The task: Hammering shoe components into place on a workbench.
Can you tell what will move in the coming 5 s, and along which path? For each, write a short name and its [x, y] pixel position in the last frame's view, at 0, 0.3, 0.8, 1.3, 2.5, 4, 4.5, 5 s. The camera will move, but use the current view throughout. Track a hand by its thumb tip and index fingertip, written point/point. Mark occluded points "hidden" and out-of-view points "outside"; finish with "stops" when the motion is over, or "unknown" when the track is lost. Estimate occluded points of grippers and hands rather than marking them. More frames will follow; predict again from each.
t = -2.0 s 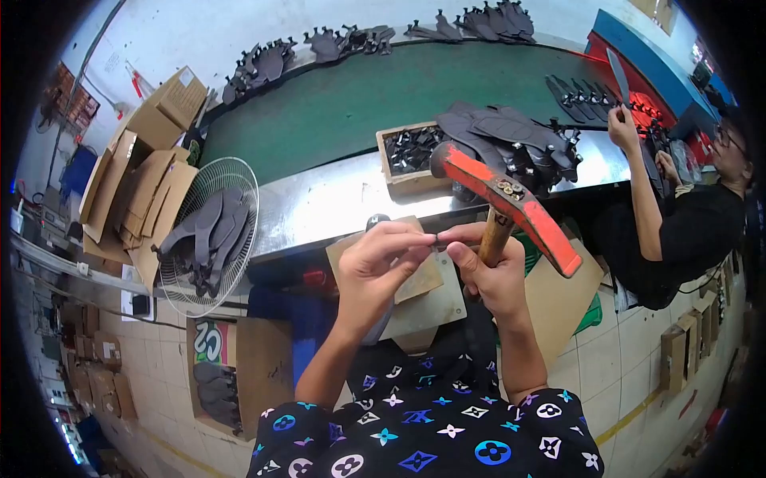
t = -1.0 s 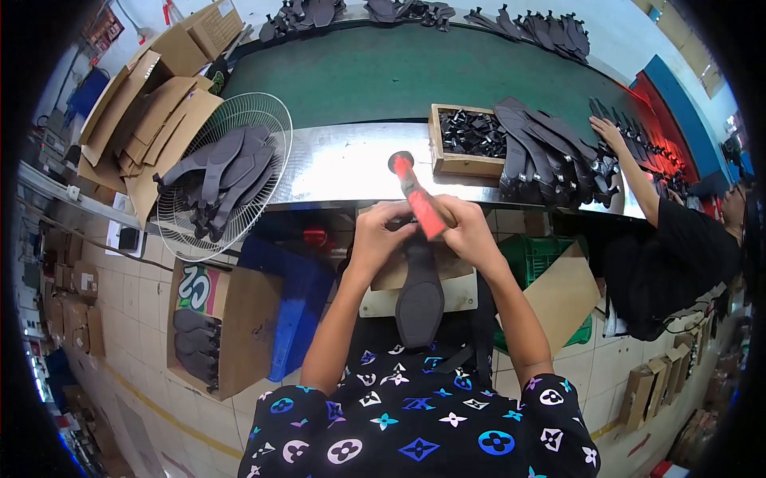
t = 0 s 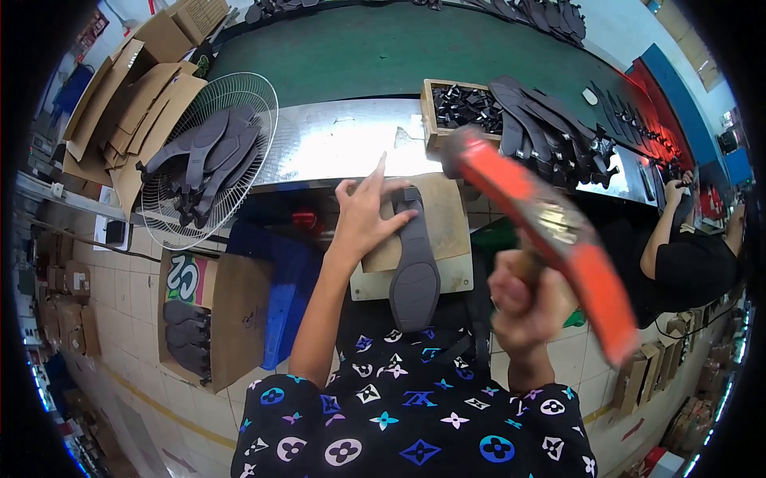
red-headed hammer with wooden handle: [541, 239] [545, 217] [443, 199] [413, 234] [417, 241] [513, 199] [458, 159] [426, 174]
dark gray heeled shoe sole: [414, 263] [412, 263] [429, 318] [439, 395] [202, 154] stops
dark gray heeled shoe sole: hidden hidden hidden hidden [334, 218] [426, 223] [404, 247] [425, 265]
small black heel tip: [409, 194] [406, 194] [427, 261] [460, 330] hidden hidden hidden hidden
small black heel tip: hidden hidden hidden hidden hidden [467, 228] [401, 176] [412, 191]
left hand: [410, 214]/[385, 154] [410, 218]/[377, 154] [427, 280]/[418, 274] [452, 351]/[468, 363] [326, 201]/[295, 177] [455, 236]/[456, 219] [406, 185]/[400, 173] [408, 206]/[401, 192]
right hand: [492, 274]/[499, 239] [505, 256]/[513, 225] [456, 232]/[460, 203] [465, 354]/[441, 325] [446, 261]/[461, 230] [476, 236]/[471, 210] [437, 196]/[434, 187] [421, 196]/[420, 184]

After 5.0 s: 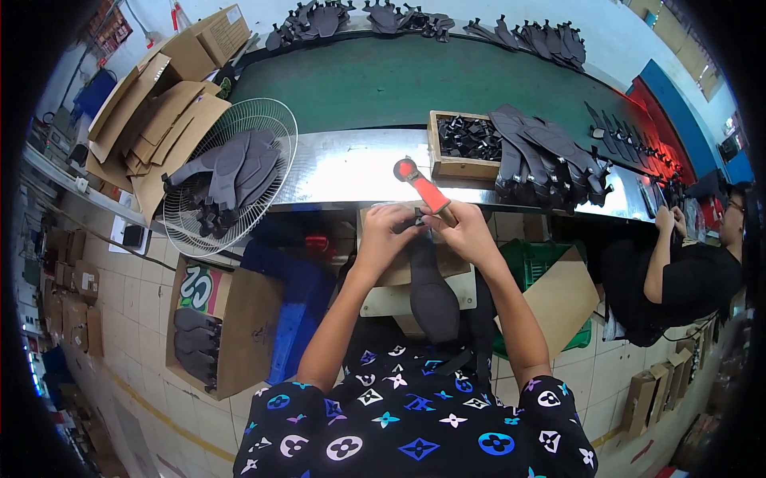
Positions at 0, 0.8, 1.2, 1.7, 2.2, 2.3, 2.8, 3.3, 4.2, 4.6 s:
red-headed hammer with wooden handle: [433, 200] [470, 226] [497, 260] [466, 236] [435, 256] stops
dark gray heeled shoe sole: [431, 284] [433, 286] [432, 283] [431, 290] [428, 362] [430, 365] [446, 403] [423, 337] [217, 185] [217, 185]
small black heel tip: [420, 215] [424, 223] [423, 222] [420, 226] [435, 302] [439, 306] [450, 334] hidden hidden hidden
left hand: [416, 230]/[411, 217] [420, 233]/[423, 217] [422, 249]/[395, 184] [418, 249]/[410, 226] [434, 323]/[442, 329] [435, 322]/[450, 334] [446, 352]/[458, 351] [416, 301]/[440, 297] [269, 199]/[256, 179] [360, 205]/[340, 166]
right hand: [428, 219]/[428, 209] [466, 260]/[472, 238] [471, 273]/[482, 241] [469, 260]/[468, 236] [433, 286]/[422, 255] [454, 300]/[418, 309] [450, 348]/[426, 324] [470, 275]/[463, 257] [600, 154]/[613, 154] [559, 133]/[552, 122]

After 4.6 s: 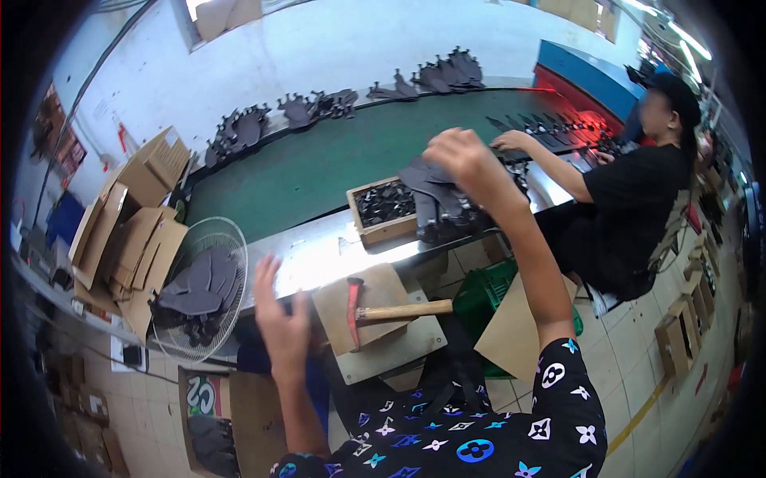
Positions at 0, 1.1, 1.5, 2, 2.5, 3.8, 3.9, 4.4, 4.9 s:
red-headed hammer with wooden handle: [385, 313] [471, 341] [468, 280] [461, 256] [424, 253] [363, 279] [374, 256] [445, 269] [386, 289]
dark gray heeled shoe sole: [429, 174] [360, 325] [360, 325] [360, 325] [360, 325] [377, 339] stops
small black heel tip: hidden hidden [376, 204] [405, 290] [387, 294] [357, 290] [360, 289] [360, 289] [368, 313]
left hand: [300, 288]/[276, 262] [363, 214]/[360, 209] [373, 209]/[368, 205] [409, 302]/[395, 253] [378, 302]/[363, 273] [358, 297]/[353, 282] [361, 298]/[358, 284] [367, 303]/[343, 269] [371, 305]/[357, 280]
right hand: [446, 167]/[435, 161] [467, 350]/[474, 353] [447, 294]/[445, 294] [415, 296]/[408, 287] [396, 300]/[395, 292] [363, 294]/[359, 278] [376, 293]/[375, 277] [410, 322]/[407, 285] [399, 316]/[389, 294]

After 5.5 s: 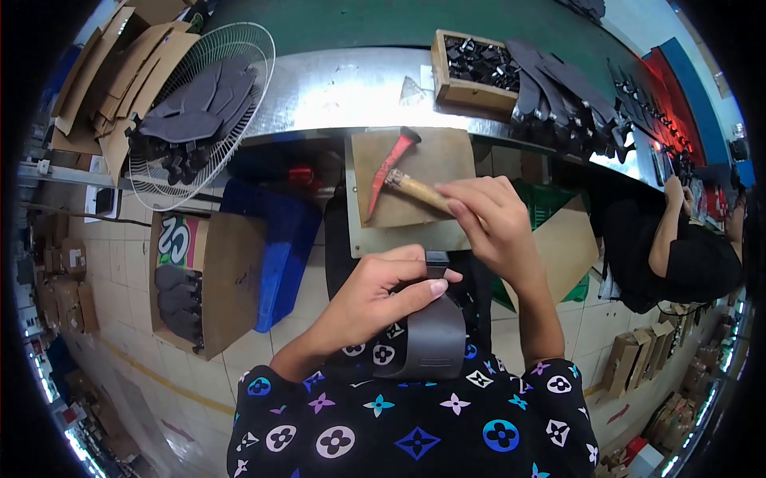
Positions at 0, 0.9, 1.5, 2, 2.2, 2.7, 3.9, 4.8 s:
red-headed hammer with wooden handle: [409, 186] [422, 196] [422, 196] [422, 196] [422, 196] [422, 196] [431, 219] [558, 245]
dark gray heeled shoe sole: [434, 329] [454, 388] [435, 354] [424, 322] [406, 287] [185, 84] stops
dark gray heeled shoe sole: hidden hidden hidden hidden hidden hidden [432, 193] [463, 157]
small black heel tip: [437, 257] [470, 320] hidden hidden hidden hidden hidden hidden
left hand: [440, 287]/[446, 282] [464, 351]/[473, 345] [442, 305]/[448, 303] [454, 313]/[468, 273] [425, 293]/[429, 287] [125, 145]/[108, 140] [376, 142]/[375, 123] [434, 63]/[432, 61]
right hand: [452, 210]/[446, 186] [459, 331]/[430, 314] [438, 292]/[412, 286] [486, 277]/[473, 270] [494, 248]/[487, 229] [618, 103]/[622, 101] [435, 262]/[447, 241] [532, 244]/[526, 258]

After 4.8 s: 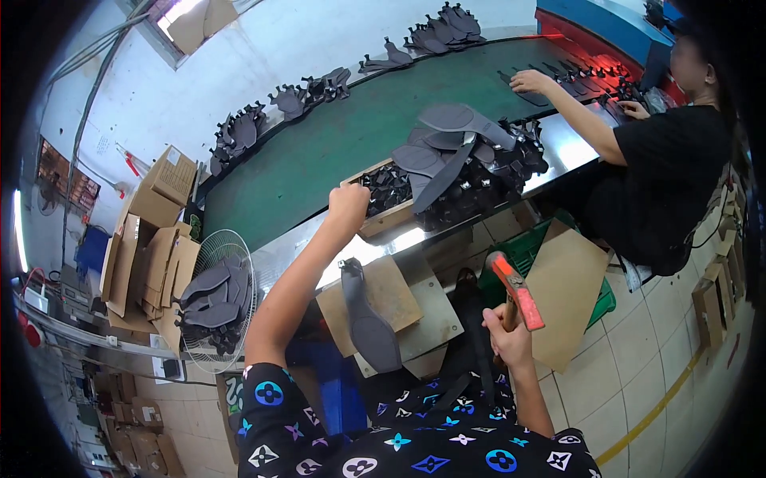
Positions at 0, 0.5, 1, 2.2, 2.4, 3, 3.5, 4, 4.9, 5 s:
red-headed hammer with wooden handle: [513, 296] [522, 256] [515, 248] [358, 265] [360, 279] [363, 289] [387, 281] [376, 274] [386, 310] [386, 310]
dark gray heeled shoe sole: [366, 320] [366, 320] [366, 320] [386, 331] [389, 333] [388, 332] [385, 329] [378, 354] [373, 393] [390, 382]
small black heel tip: hidden [437, 273] [434, 288] hidden hidden hidden [361, 283] [368, 315] [375, 354] hidden
left hand: [357, 207]/[356, 205] [418, 288]/[420, 267] [421, 300]/[420, 300] [364, 288]/[357, 275] [364, 288]/[357, 276] [362, 289]/[358, 272] [374, 304]/[329, 264] [370, 330]/[372, 324] [379, 370]/[401, 369] [379, 351]/[399, 336]
right hand: [488, 310]/[491, 323] [444, 287]/[445, 267] [443, 296]/[443, 275] [366, 279]/[364, 272] [373, 280]/[363, 272] [374, 312]/[371, 287] [382, 310]/[376, 289] [388, 297]/[380, 274] [370, 358]/[361, 353] [390, 346]/[379, 333]

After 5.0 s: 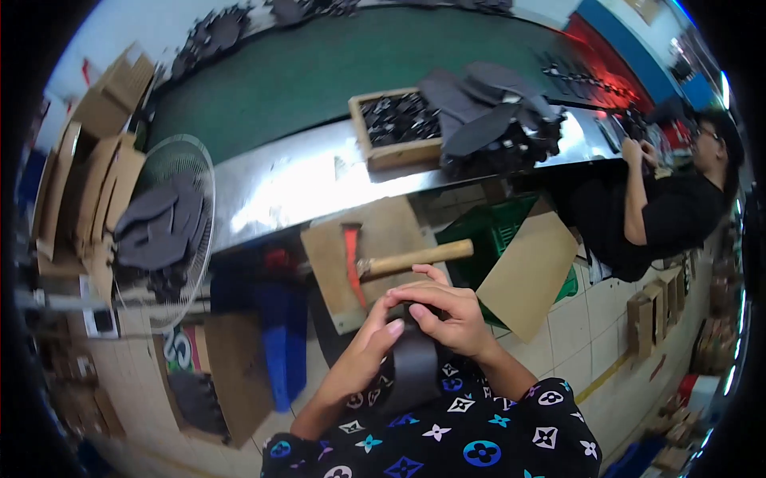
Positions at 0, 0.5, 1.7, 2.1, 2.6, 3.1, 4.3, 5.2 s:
red-headed hammer with wooden handle: [391, 262] [391, 262] [493, 309] [481, 290] [504, 215] [478, 228] [400, 187] [504, 243]
dark gray heeled shoe sole: [414, 358] [171, 232] [152, 204] stops
dark gray heeled shoe sole: hidden hidden [391, 264] [390, 272] [390, 272] [390, 272] [399, 277] [399, 277]
small black heel tip: hidden hidden hidden hidden [413, 188] [418, 241] [368, 214] [369, 215]
left hand: [396, 319]/[410, 297] [154, 255]/[141, 243] [354, 189]/[338, 159] [359, 124]/[359, 123] [412, 190]/[411, 190] [413, 265]/[398, 246] [366, 226]/[362, 206] [380, 240]/[336, 181]
right hand: [411, 312]/[398, 295] [558, 110]/[582, 108] [478, 317]/[477, 318] [474, 297]/[472, 294] [477, 226]/[473, 206] [425, 254]/[425, 230] [397, 214]/[396, 191] [444, 269]/[438, 242]

